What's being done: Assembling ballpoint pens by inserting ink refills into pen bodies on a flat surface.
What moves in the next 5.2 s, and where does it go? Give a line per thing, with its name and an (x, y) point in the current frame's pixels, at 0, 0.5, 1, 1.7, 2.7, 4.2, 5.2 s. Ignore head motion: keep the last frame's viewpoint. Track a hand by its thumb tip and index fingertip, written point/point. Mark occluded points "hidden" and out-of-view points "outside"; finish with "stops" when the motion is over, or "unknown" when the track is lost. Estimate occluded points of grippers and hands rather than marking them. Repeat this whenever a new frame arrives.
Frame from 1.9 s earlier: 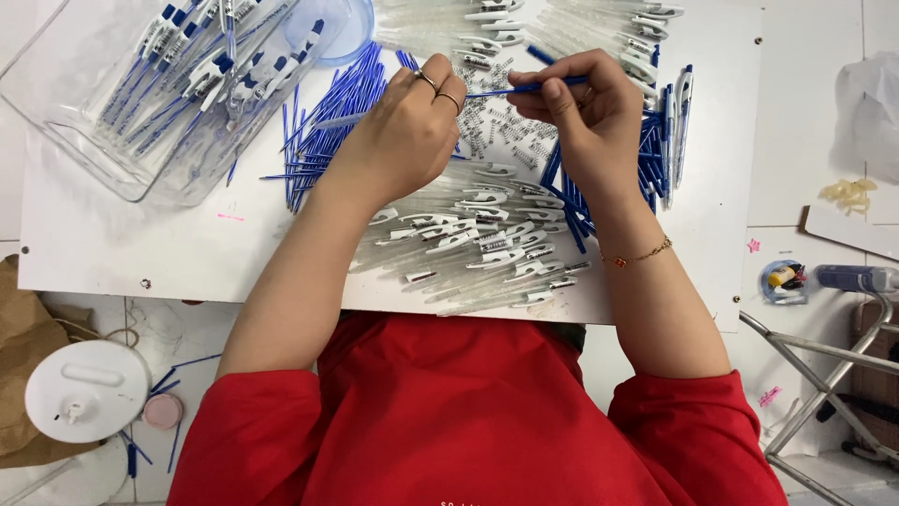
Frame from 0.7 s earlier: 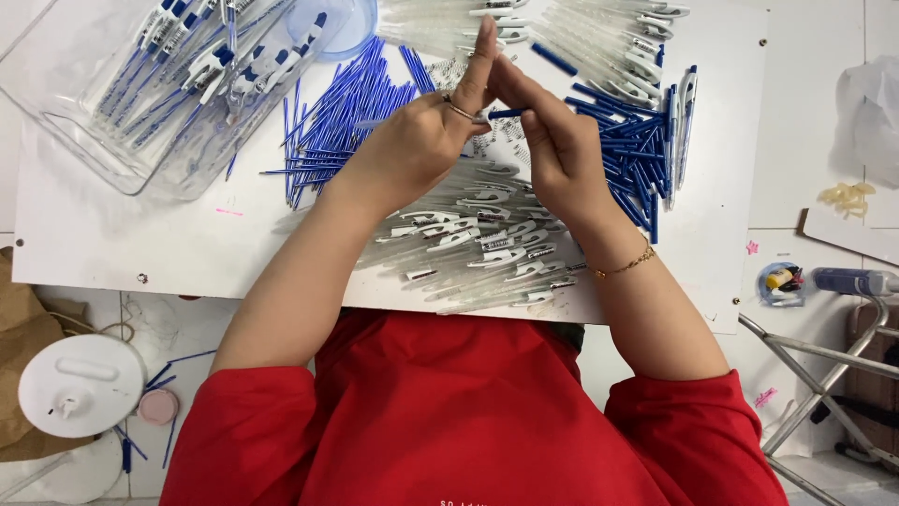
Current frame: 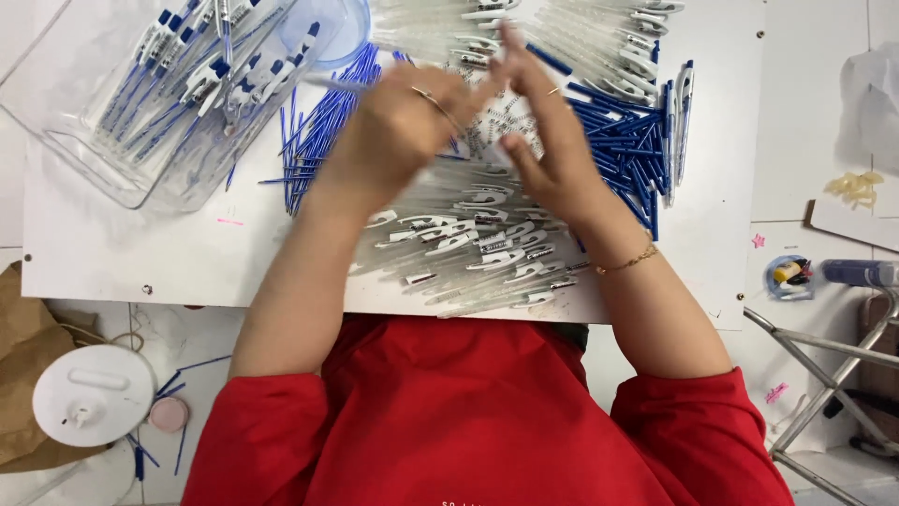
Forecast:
thin blue ink refill: hidden hidden hidden hidden hidden (458, 99) (488, 88)
thin blue ink refill: hidden hidden hidden hidden hidden (451, 106) (484, 79)
left hand: (450, 100)/(511, 67) (220, 8)/outside (410, 107)/(425, 83) (423, 125)/(439, 107) (442, 132)/(456, 112) (428, 45)/(415, 32) (491, 109)/(486, 99)
right hand: (495, 130)/(494, 49) (574, 98)/(574, 65) (561, 86)/(548, 79) (492, 150)/(469, 135) (495, 144)/(480, 123) (478, 155)/(480, 144) (493, 132)/(494, 126)

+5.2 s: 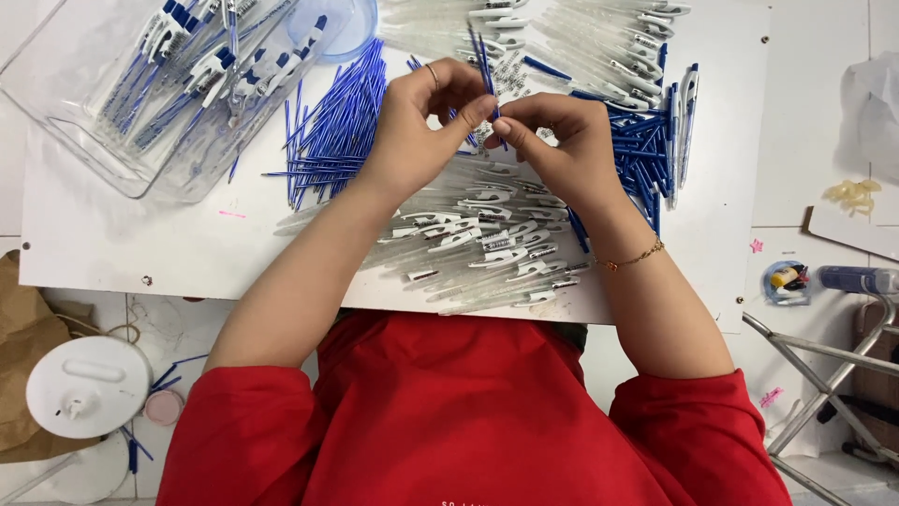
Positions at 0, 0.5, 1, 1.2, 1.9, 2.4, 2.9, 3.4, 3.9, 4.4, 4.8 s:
thin blue ink refill: (489, 87) (381, 21) (447, 61) (461, 78) (487, 117) (500, 148) (502, 159) (505, 161) (503, 153) stops
thin blue ink refill: (485, 79) (473, 113) (461, 144) (461, 144) hidden hidden hidden hidden hidden hidden hidden
clear pen body with white clip: hidden hidden hidden hidden (605, 82) (626, 44) (623, 62) (609, 65) (596, 65) (574, 77) (551, 84)
left hand: (492, 109)/(487, 99) (370, 12)/(386, 31) (457, 76)/(453, 90) (470, 98)/(467, 107) (485, 136)/(482, 140) (495, 163)/(488, 173) (495, 172)/(491, 182) (495, 178)/(489, 186) (501, 162)/(490, 174) (511, 157)/(496, 171) (508, 174)/(509, 144)
right hand: (494, 131)/(495, 126) (490, 127)/(494, 120) (579, 84)/(580, 61) (582, 84)/(579, 63) (566, 95)/(568, 86) (643, 39)/(639, 29) (659, 36)/(635, 49) (649, 41)/(620, 48) (625, 43)/(591, 61) (593, 61)/(567, 74) (556, 83)/(537, 87)

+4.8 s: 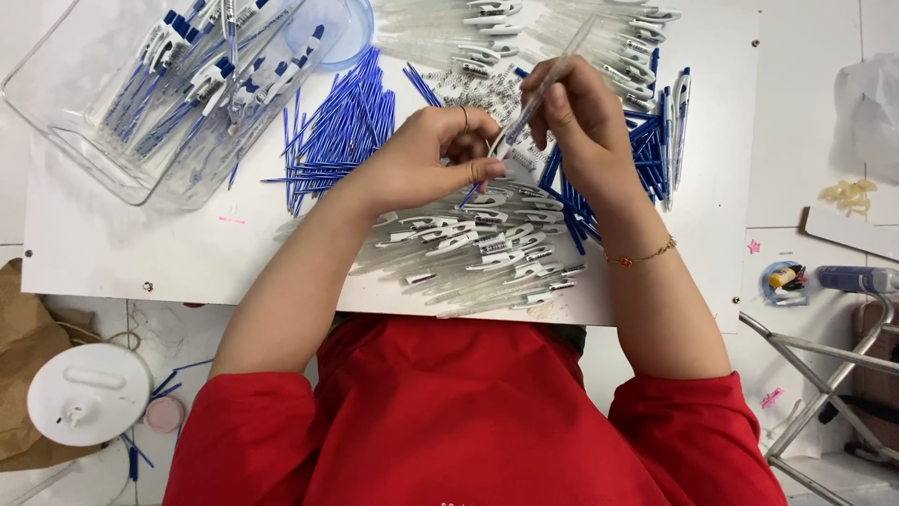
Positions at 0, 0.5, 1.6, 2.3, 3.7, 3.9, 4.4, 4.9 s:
thin blue ink refill: (497, 157) (446, 94) (433, 80) (427, 81) hidden hidden hidden hidden
clear pen body with white clip: (544, 89) (416, 59) (368, 59) (373, 61) (376, 63) (379, 63) (382, 66) (397, 70)
dark blue pen plunger: (535, 80) (536, 81) (513, 105) (503, 104) (501, 107) (501, 109) (501, 110) (500, 117)
left hand: (503, 177)/(504, 147) (474, 123)/(464, 98) (463, 96)/(448, 73) (466, 101)/(452, 76) (464, 100)/(452, 78) (465, 100)/(451, 81) (469, 104)/(455, 84) (480, 117)/(468, 93)
right hand: (548, 88)/(530, 92) (554, 94)/(552, 77) (512, 113)/(510, 107) (512, 111)/(507, 105) (509, 113)/(505, 107) (508, 114)/(504, 108) (510, 116)/(503, 109) (504, 121)/(499, 115)

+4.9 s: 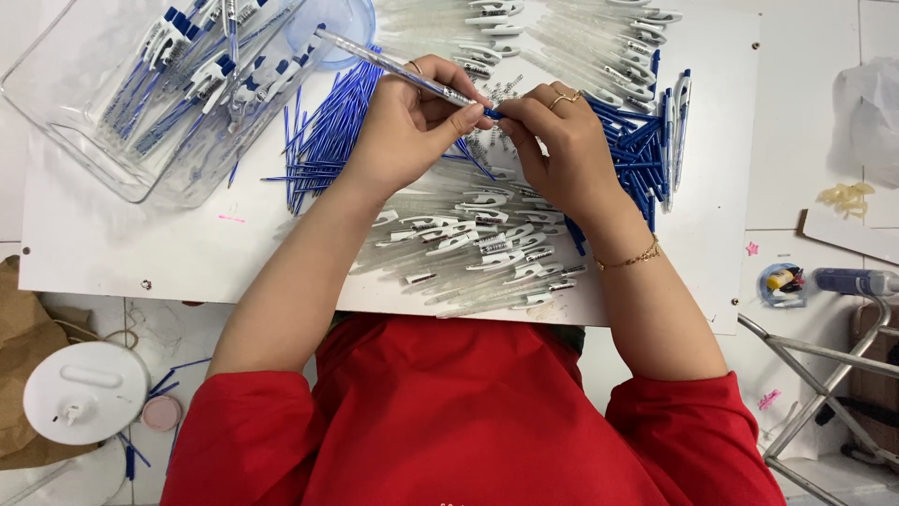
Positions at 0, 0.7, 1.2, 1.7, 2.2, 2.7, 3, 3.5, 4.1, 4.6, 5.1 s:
clear pen body with white clip: (398, 69) (416, 101) (406, 89) (419, 105) (345, 29) hidden hidden hidden hidden hidden hidden
dark blue pen plunger: (501, 117) (496, 126) (500, 125) (501, 143) (430, 58) hidden hidden hidden hidden hidden hidden
thin blue ink refill: hidden hidden hidden hidden hidden hidden hidden hidden (438, 122) (464, 114) (447, 81)
left hand: (480, 117)/(469, 93) (494, 141)/(486, 122) (492, 134)/(484, 111) (504, 162)/(497, 140) (418, 57)/(424, 48) outside (369, 33)/(378, 34) (421, 130)/(433, 114) (431, 121)/(437, 126) (424, 98)/(433, 102) (424, 84)/(424, 79)
right hand: (504, 121)/(500, 115) (498, 131)/(492, 123) (506, 133)/(509, 107) (500, 141)/(512, 132) (506, 120)/(504, 135) (516, 115)/(509, 138) (508, 117)/(506, 136) (501, 153)/(495, 128) (512, 145)/(505, 140) (517, 119)/(509, 120) (521, 116)/(517, 112)

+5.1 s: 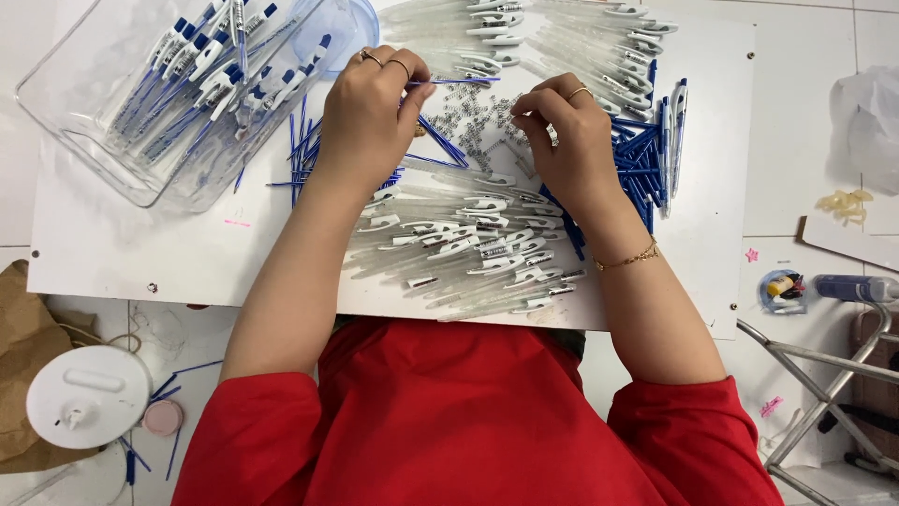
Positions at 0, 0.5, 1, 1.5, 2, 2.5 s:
thin blue ink refill: (447, 82) (427, 78) (428, 113) (430, 120) (433, 127) (433, 127)
left hand: (424, 85)/(424, 79) (437, 80)/(426, 71) (443, 77)/(446, 84) (449, 83)/(451, 93) (453, 91)/(457, 101) (452, 91)/(456, 101)
right hand: (521, 117)/(516, 112) (524, 114)/(517, 109) (506, 145)/(506, 116) (506, 139)/(490, 130) (491, 150)/(483, 134) (496, 145)/(487, 129)

